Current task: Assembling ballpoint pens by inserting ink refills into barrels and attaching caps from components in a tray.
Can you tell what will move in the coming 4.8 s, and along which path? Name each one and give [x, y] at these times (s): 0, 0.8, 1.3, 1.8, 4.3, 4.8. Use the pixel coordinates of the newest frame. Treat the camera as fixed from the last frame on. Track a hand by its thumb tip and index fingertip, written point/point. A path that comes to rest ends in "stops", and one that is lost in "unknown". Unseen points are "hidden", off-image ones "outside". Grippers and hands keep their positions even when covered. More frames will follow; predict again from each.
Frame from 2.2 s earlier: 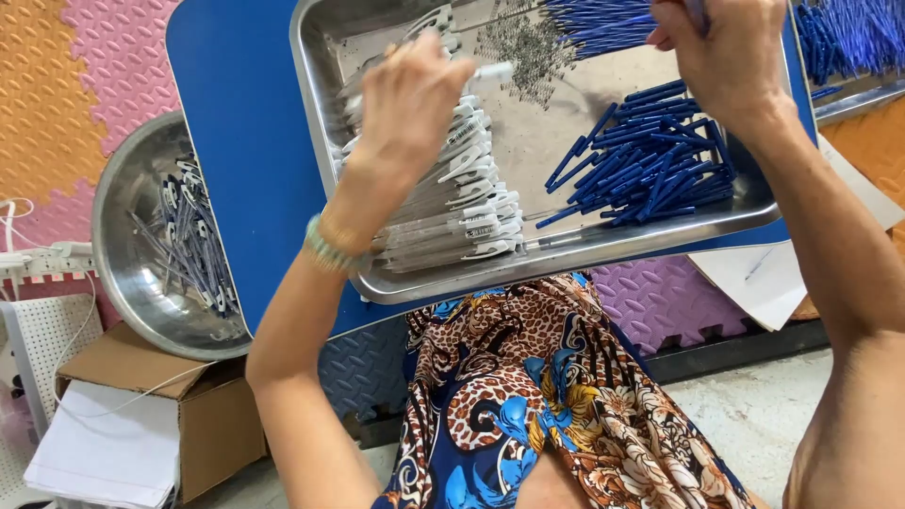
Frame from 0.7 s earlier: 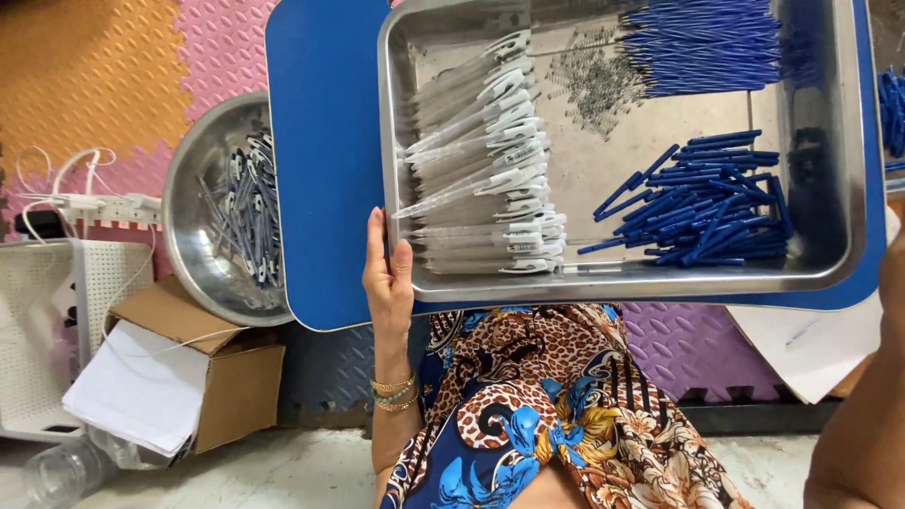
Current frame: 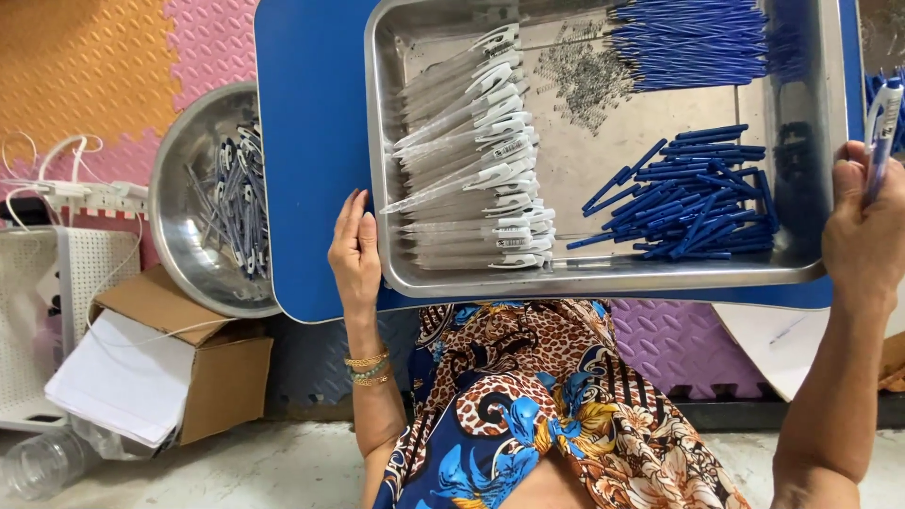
blue and white ballpoint pen: [881, 139] [869, 198] [861, 241] [862, 227] hidden hidden
left hand: [372, 217]/[366, 195] [389, 242]/[378, 210] [387, 217]/[392, 191] [372, 228]/[350, 193] unknown
right hand: [846, 161]/[851, 147] [856, 193]/[834, 172] [822, 205]/[802, 189] [799, 212]/[783, 200] unknown

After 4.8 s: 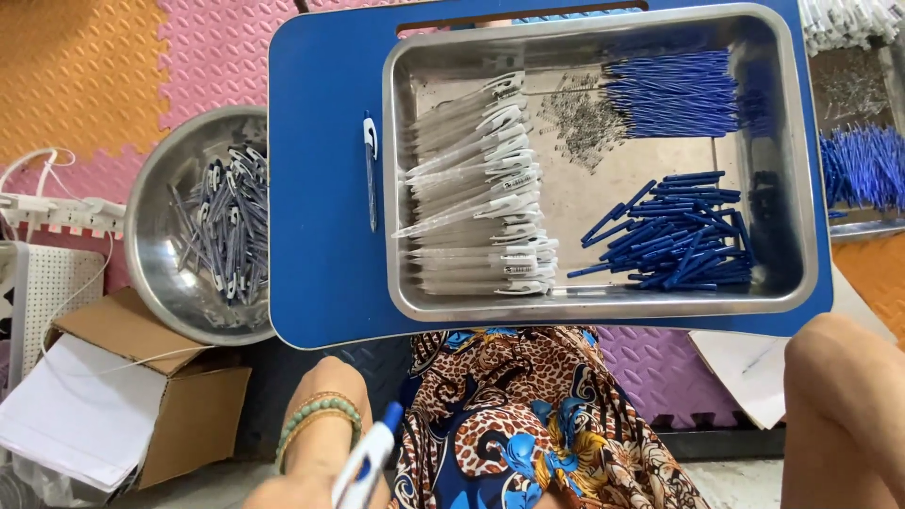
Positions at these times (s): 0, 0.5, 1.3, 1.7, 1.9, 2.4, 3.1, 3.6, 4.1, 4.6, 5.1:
blue and white ballpoint pen: hidden hidden [693, 299] [689, 310] [639, 325] [661, 327] [670, 260] [665, 258] [662, 264] [649, 305] [660, 272]
clear pen barrel with white clip: hidden [468, 286] [506, 250] [516, 280] [531, 293] [526, 247] [519, 256] [531, 271] stops
dark blue pen plunger: hidden [484, 357] [503, 340] [496, 286] [493, 260] [484, 195] [510, 183] [539, 195] [539, 199] [538, 198] [548, 193]

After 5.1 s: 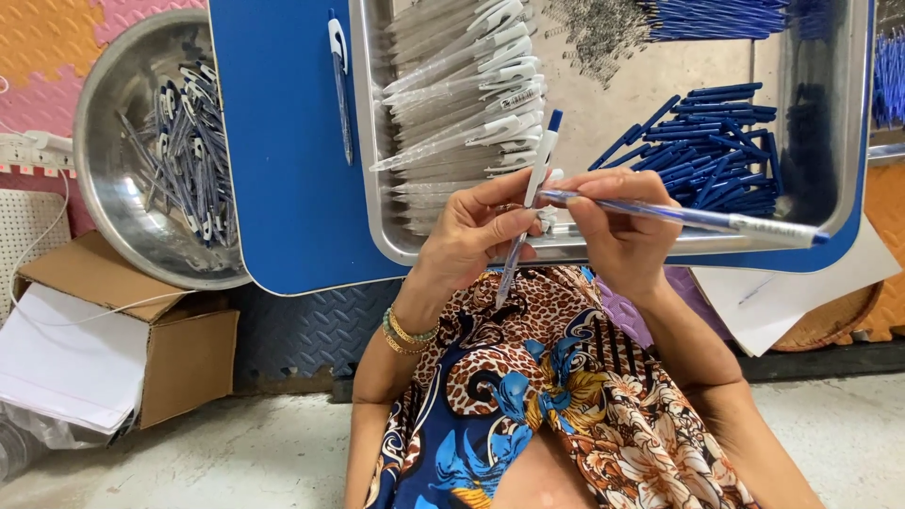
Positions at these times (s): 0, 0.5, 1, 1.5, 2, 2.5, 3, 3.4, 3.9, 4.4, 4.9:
blue and white ballpoint pen: [689, 218] [676, 233] [633, 289] [710, 123] [637, 183] [709, 105] [789, 36] [763, 75] [660, 85] [703, 72] [770, 91]
clear pen barrel with white clip: [526, 215] [530, 216] [528, 213] [542, 211] [552, 214] [526, 201] [510, 183] [519, 173] [524, 98] [472, 112] [496, 132]
thin blue ink refill: hidden hidden hidden hidden hidden hidden hidden hidden hidden [597, 118] [647, 131]
dark blue pen plunger: [554, 120] [548, 124] [541, 121] [584, 170] [596, 167] [608, 164] hidden hidden hidden hidden hidden
left hand: [528, 215]/[531, 170] [530, 222]/[532, 176] [532, 217]/[528, 170] [538, 234]/[547, 184] [556, 228]/[570, 199] [527, 217]/[537, 183] [513, 203]/[523, 163] [520, 196]/[528, 157] [598, 103]/[592, 114] [512, 102]/[524, 96] [490, 157]/[505, 116]
right hand: [565, 199]/[579, 194] [555, 207]/[577, 202] [543, 217]/[559, 220] [614, 155]/[591, 144] [589, 203]/[587, 196] [651, 147]/[654, 150] [747, 35]/[753, 36] [741, 116]/[762, 99] [619, 114]/[588, 133] [649, 119]/[632, 127] [706, 133]/[690, 135]

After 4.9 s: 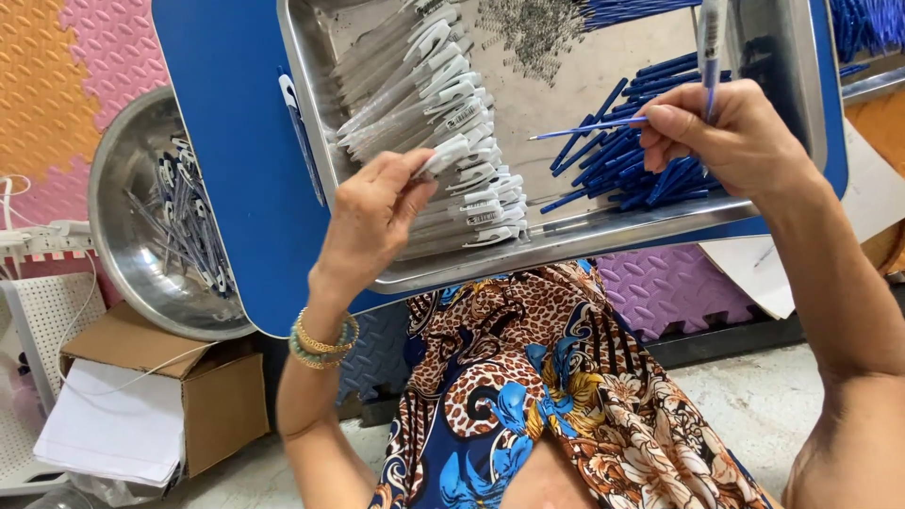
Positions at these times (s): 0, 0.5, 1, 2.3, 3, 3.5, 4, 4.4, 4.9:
blue and white ballpoint pen: [710, 64] [713, 40] [716, 19] hidden hidden [745, 8] [709, 41] [627, 76] [664, 91]
clear pen barrel with white clip: [431, 165] [457, 70] [460, 26] [469, 82] [517, 71] [457, 91] [419, 129] [413, 151] hidden
thin blue ink refill: [594, 127] [618, 79] [642, 33] hidden hidden hidden hidden hidden hidden
left hand: [433, 189]/[435, 149] [507, 56]/[504, 73] [498, 28]/[494, 39] [517, 109]/[507, 128] [510, 94]/[524, 63] [471, 61]/[464, 37] [419, 138]/[430, 107] [380, 186]/[389, 155] [302, 183]/[279, 156]
right hand: [653, 119]/[640, 123] outside/[723, 21] [704, 14]/[714, 19] unknown

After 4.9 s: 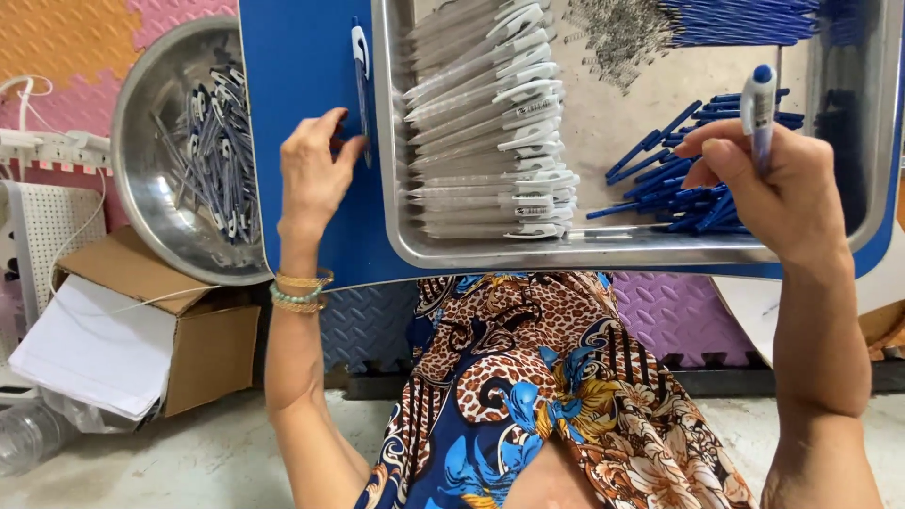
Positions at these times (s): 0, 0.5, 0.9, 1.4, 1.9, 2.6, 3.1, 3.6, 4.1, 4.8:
blue and white ballpoint pen: [761, 124] [757, 133] [827, 126] [750, 217] [717, 192] [695, 214] [686, 252] [755, 191] [642, 143] [811, 105]
clear pen barrel with white clip: [362, 93] [364, 102] [334, 129] [506, 223] [534, 224] [540, 223] [540, 223] [530, 225] [548, 225] [538, 237]
dark blue pen plunger: [355, 21] [355, 21] [282, 45] [500, 136] [537, 151] [547, 149] [549, 145] [557, 140] [592, 187] [692, 143]
left hand: [359, 142]/[344, 109] [361, 112]/[353, 98] [341, 143]/[332, 96] [517, 216]/[529, 183] [539, 230]/[547, 179] [552, 236]/[552, 183] [554, 238]/[551, 187] [541, 230]/[544, 179] [545, 251]/[559, 196] [535, 261]/[554, 209]
right hand: [708, 147]/[692, 142] [704, 158]/[687, 154] [737, 159]/[700, 164] [639, 200]/[614, 226] [595, 199]/[606, 189] [565, 213]/[579, 200] [559, 220]/[578, 216] [628, 179]/[611, 182] [594, 173]/[594, 179] [734, 130]/[732, 125]

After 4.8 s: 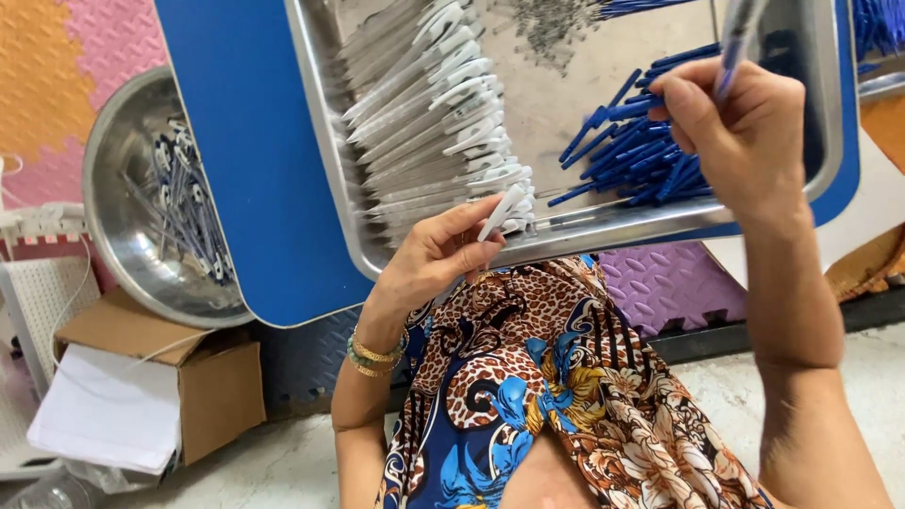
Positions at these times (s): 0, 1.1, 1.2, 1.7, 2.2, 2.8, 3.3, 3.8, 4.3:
blue and white ballpoint pen: [733, 54] [619, 144] [621, 156] [673, 173] [676, 158] [619, 157] [618, 166] [764, 80] outside
clear pen barrel with white clip: [489, 230] [456, 217] [446, 226] [418, 242] [418, 189] [427, 175] [431, 199] [511, 103] [487, 59]
thin blue ink refill: hidden hidden [554, 210] [563, 215] [569, 196] [539, 191] [538, 190] [663, 109] [719, 3]
left hand: [493, 254]/[504, 199] [499, 201]/[498, 221] [491, 208]/[490, 229] [440, 229]/[456, 214] [418, 196]/[417, 180] [434, 182]/[437, 169] [491, 202]/[494, 189] [616, 112]/[627, 104] [604, 45]/[601, 40]
right hand: [664, 92]/[662, 87] [568, 187]/[536, 194] [566, 205]/[540, 207] [608, 214]/[590, 202] [618, 194]/[604, 189] [582, 183]/[567, 178] [582, 190]/[569, 177] [703, 110]/[696, 112] outside

